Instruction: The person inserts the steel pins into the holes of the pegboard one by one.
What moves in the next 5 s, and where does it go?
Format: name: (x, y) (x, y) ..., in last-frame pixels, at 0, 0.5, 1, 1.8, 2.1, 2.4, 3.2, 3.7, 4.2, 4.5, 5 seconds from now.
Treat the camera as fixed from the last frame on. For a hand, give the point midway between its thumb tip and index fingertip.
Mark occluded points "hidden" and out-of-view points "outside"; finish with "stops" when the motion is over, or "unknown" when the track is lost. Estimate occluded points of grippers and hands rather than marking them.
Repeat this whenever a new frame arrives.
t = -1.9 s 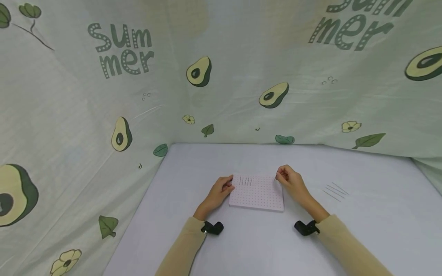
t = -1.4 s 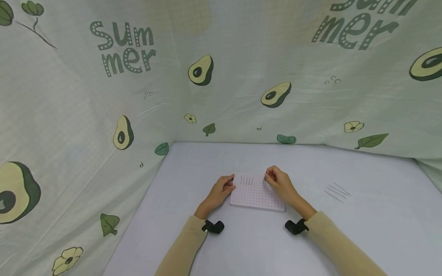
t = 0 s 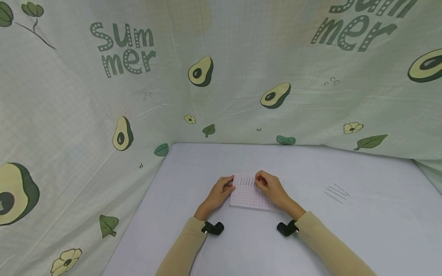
right hand: (257, 183) (263, 182) (274, 180) (300, 180) (308, 182) (319, 184) (336, 193) (340, 198) stops

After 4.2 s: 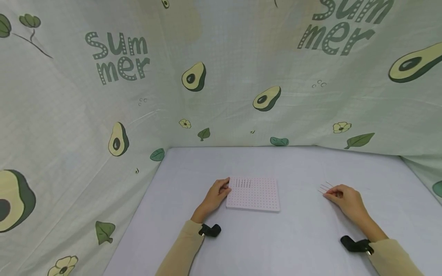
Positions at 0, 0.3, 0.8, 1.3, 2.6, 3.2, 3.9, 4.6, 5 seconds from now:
steel pin: hidden hidden (325, 192) (327, 191) (302, 178) (283, 179) (267, 179) (256, 183) (253, 184)
right hand: (332, 197) (331, 197) (332, 198) (332, 195) (307, 182) (288, 177) (272, 177) (260, 182) (256, 183)

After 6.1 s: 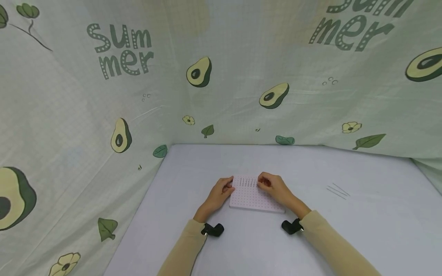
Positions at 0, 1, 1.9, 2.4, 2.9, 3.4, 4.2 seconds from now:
right hand: (259, 186) (269, 188) (295, 194) (316, 193) (334, 192) (341, 194) (342, 196)

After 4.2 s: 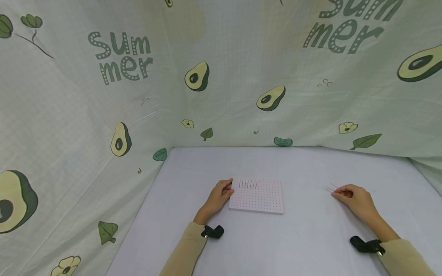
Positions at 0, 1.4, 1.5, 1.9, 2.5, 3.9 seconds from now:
steel pin: (331, 192) (336, 184) (336, 184) (332, 183) (318, 187) (274, 182)
right hand: (340, 196) (343, 189) (343, 189) (338, 185) (324, 186) (278, 181)

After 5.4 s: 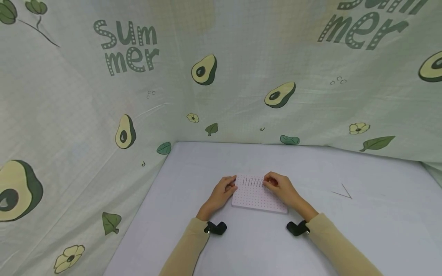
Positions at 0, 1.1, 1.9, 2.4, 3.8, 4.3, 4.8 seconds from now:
right hand: (266, 185) (284, 183) (310, 183) (329, 186) (347, 197) stops

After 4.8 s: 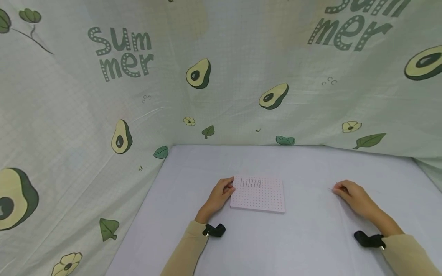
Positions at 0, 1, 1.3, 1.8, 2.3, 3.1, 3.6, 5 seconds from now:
steel pin: (336, 189) (345, 179) (342, 179) (331, 183) (315, 183) (284, 180) (268, 182) (263, 183)
right hand: (340, 192) (351, 182) (347, 181) (337, 184) (320, 182) (289, 180) (273, 182) (266, 186)

